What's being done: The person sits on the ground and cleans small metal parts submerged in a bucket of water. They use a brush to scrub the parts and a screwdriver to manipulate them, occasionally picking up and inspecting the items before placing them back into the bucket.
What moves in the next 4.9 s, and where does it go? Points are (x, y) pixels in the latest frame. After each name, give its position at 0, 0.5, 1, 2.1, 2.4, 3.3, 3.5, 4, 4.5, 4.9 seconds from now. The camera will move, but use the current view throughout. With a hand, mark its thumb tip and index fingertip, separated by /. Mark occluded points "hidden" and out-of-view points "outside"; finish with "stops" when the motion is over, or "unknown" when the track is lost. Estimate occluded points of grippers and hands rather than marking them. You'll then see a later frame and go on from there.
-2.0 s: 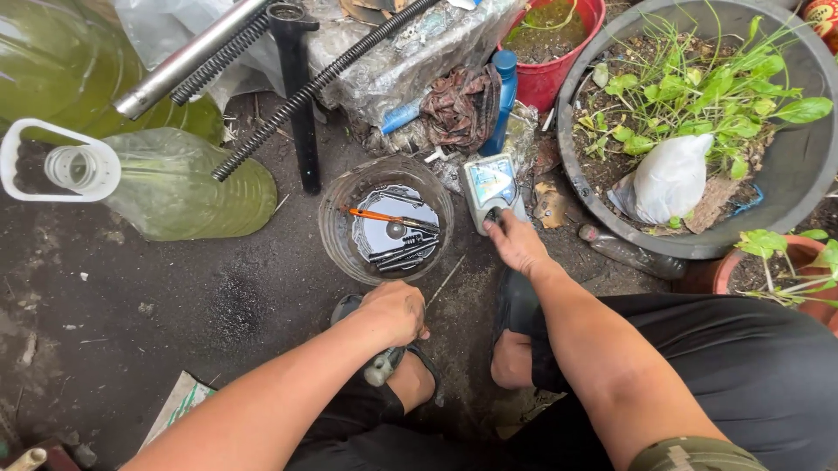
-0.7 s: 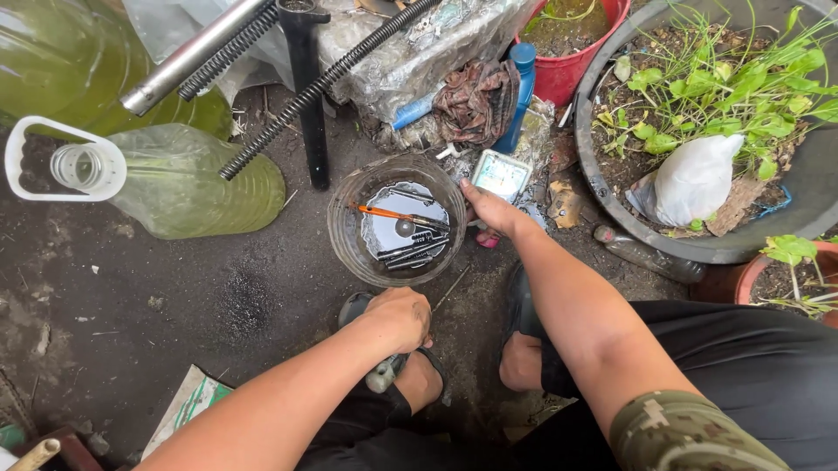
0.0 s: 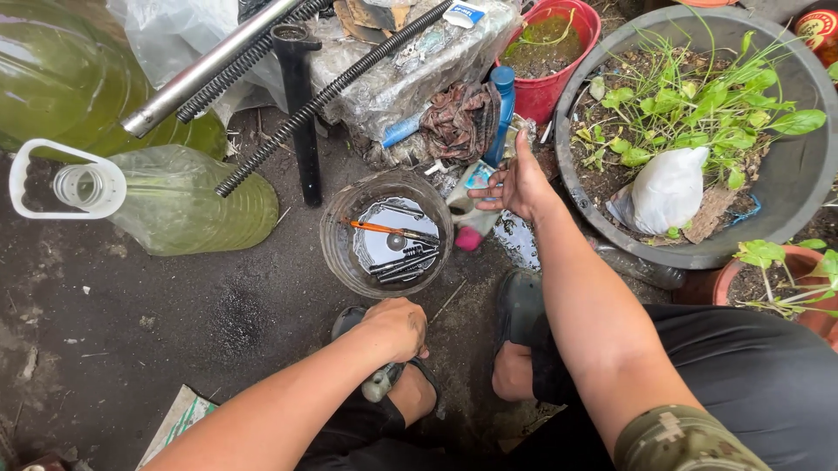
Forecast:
grey oil bottle with pink cap: (477, 199) (493, 196) (484, 205) (518, 156) (515, 168) (545, 153) (528, 190) (510, 192) (534, 179) (554, 160)
right hand: (526, 124)/(494, 164) (467, 159)/(457, 188) (494, 135)/(480, 162) (505, 148)/(533, 129) (519, 162)/(541, 144) (557, 75)/(597, 95) (523, 143)/(572, 138) (477, 238)/(518, 222) (571, 184)/(563, 189) (569, 180)/(550, 178)

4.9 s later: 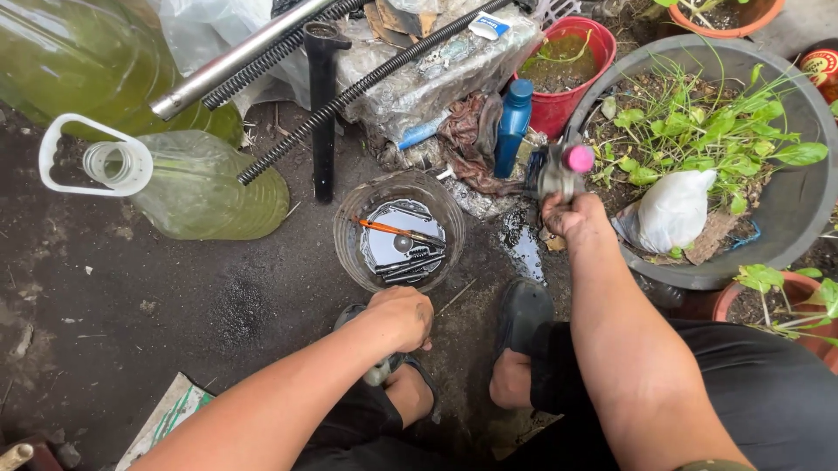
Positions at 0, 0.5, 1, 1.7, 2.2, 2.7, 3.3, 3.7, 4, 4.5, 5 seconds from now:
grey oil bottle with pink cap: (563, 173) (536, 150) stops
long screwdriver: (415, 332) (414, 329) (371, 337) (425, 359) (416, 353) (400, 326) (388, 295) (339, 290) (453, 241) (389, 173) (362, 202)
left hand: (432, 346)/(411, 336) (428, 347)/(398, 328) (388, 351)/(374, 338) (430, 374)/(435, 353) (415, 372)/(432, 343) (391, 340)/(383, 334) (388, 306)/(379, 290) (339, 290)/(316, 308) (459, 257)/(447, 249) (392, 183)/(385, 172) (358, 217)/(369, 206)
right hand: (576, 193)/(558, 190) (541, 200)/(537, 215) (407, 235)/(412, 239) (405, 223)/(412, 233) (403, 226)/(411, 234) (413, 243)/(416, 246) (456, 275)/(458, 271) (562, 228)/(566, 220) (511, 200)/(499, 197) (415, 245)/(419, 248) (408, 224)/(414, 231)

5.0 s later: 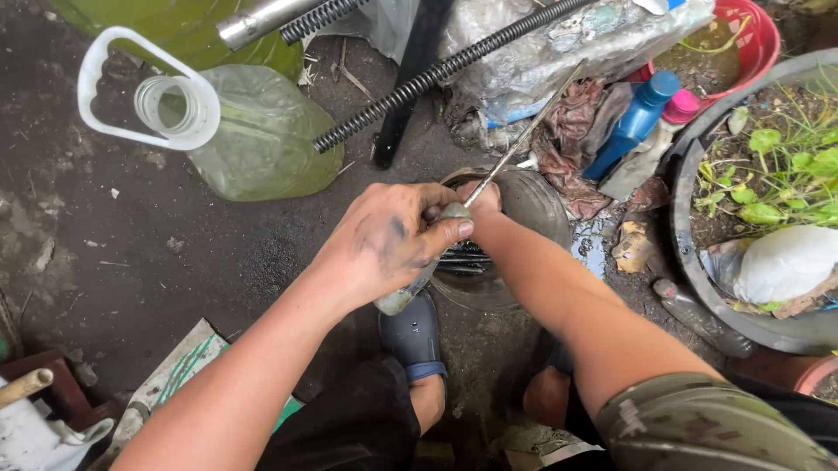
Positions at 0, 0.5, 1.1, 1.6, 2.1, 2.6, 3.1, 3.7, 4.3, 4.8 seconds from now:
long screwdriver: (469, 204) (524, 240) (640, 231) (636, 240) (660, 251) (655, 241) (640, 241) (647, 248) (646, 249) (640, 249)
short dark metal tube: hidden hidden hidden hidden (483, 232) (510, 248) (516, 262) hidden hidden hidden
left hand: (466, 225)/(470, 206) (523, 269)/(511, 244) (482, 230)/(474, 224) (481, 225)/(474, 227) (484, 240)/(494, 225) (514, 256)/(520, 241) (527, 267)/(521, 250) (449, 218)/(446, 221) (442, 208)/(439, 208) (439, 216)/(436, 221)
right hand: (464, 203)/(468, 210) (544, 270)/(533, 238) (644, 233)/(635, 236) (641, 250)/(635, 261) (658, 256)/(644, 257) (635, 257)/(643, 262) (618, 253)/(622, 259) (620, 256)/(620, 261) (620, 259)/(621, 254) (621, 256)/(623, 252)

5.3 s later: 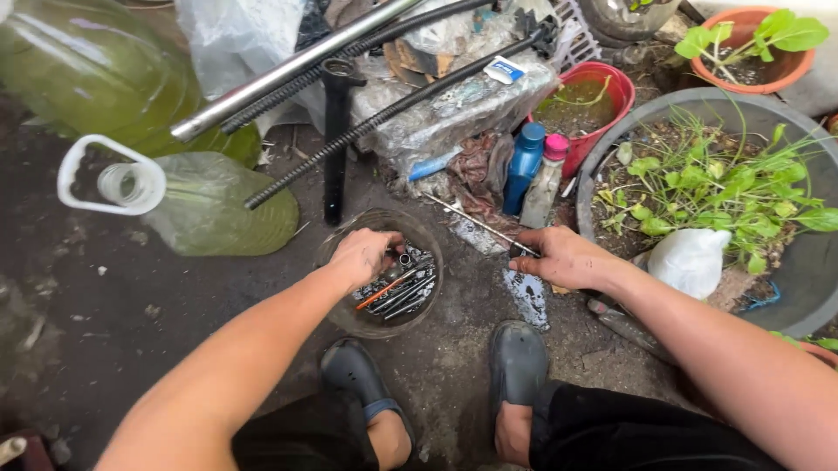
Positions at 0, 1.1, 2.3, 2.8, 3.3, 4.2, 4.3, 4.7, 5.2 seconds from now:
short dark metal tube: (402, 258) (383, 262) hidden (388, 272) (381, 277) (380, 258) (385, 263) hidden hidden
left hand: (383, 263)/(391, 255) (372, 261)/(378, 249) (383, 258)/(383, 264) (379, 275)/(387, 262) (370, 277)/(382, 262) (374, 271)/(381, 253) (372, 280)/(374, 272) (376, 258)/(375, 261) (381, 256)/(381, 251)

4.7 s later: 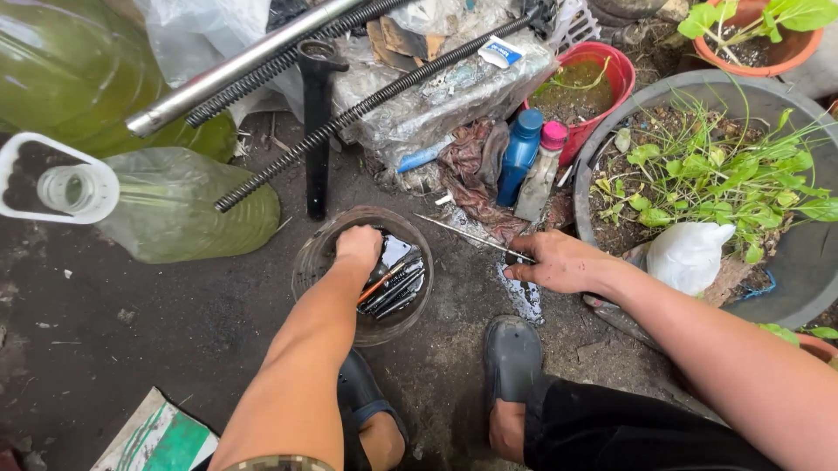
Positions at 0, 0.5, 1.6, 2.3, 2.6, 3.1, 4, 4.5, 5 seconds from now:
short dark metal tube: hidden hidden (385, 272) (385, 268) (386, 267) (377, 199) (441, 40) hidden hidden
left hand: (368, 251)/(367, 253) (374, 248)/(374, 243) (380, 280)/(393, 270) (379, 279)/(388, 267) (381, 279)/(387, 264) (391, 228)/(393, 208) (410, 25)/(418, 8) (375, 285)/(377, 287) (403, 285)/(408, 288)
right hand: (506, 266)/(523, 266) (505, 262)/(525, 263) (515, 271)/(528, 266) (516, 272)/(525, 266) (514, 273)/(523, 267) (518, 268)/(522, 259) (510, 279)/(516, 249) (525, 276)/(531, 243) (522, 281)/(528, 250)

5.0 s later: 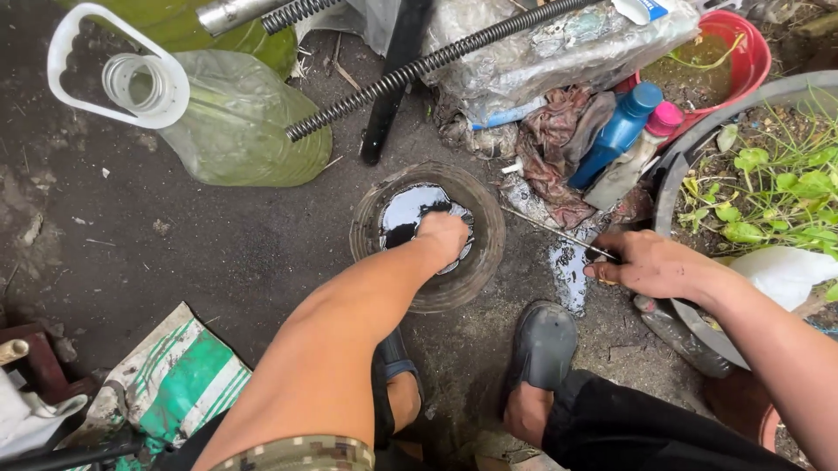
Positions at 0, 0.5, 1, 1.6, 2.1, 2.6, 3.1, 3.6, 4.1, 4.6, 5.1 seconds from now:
long screwdriver: (609, 255) (609, 256) (607, 256) (611, 264) (616, 249) (615, 252) (615, 251) (615, 248) (612, 248) (604, 231) (550, 199)
short dark metal tube: hidden hidden hidden (452, 252) hidden hidden hidden (446, 243) (445, 241) (458, 210) (486, 208)
left hand: (443, 244)/(447, 249) (435, 255)/(445, 262) (435, 265)/(439, 266) (445, 262)/(454, 243) (419, 208)/(416, 208) (417, 206)/(416, 211) (426, 215)/(425, 219) (434, 245)/(447, 231) (440, 244)/(454, 233) (455, 223)/(456, 194) (486, 224)/(481, 196)
right hand: (587, 267)/(594, 235) (586, 269)/(589, 241) (586, 267)/(593, 249) (592, 275)/(601, 273) (596, 257)/(607, 256) (591, 258)/(600, 256) (592, 260)/(599, 251) (593, 260)/(596, 249) (592, 258)/(597, 252) (582, 249)/(587, 250) (515, 233)/(512, 217)

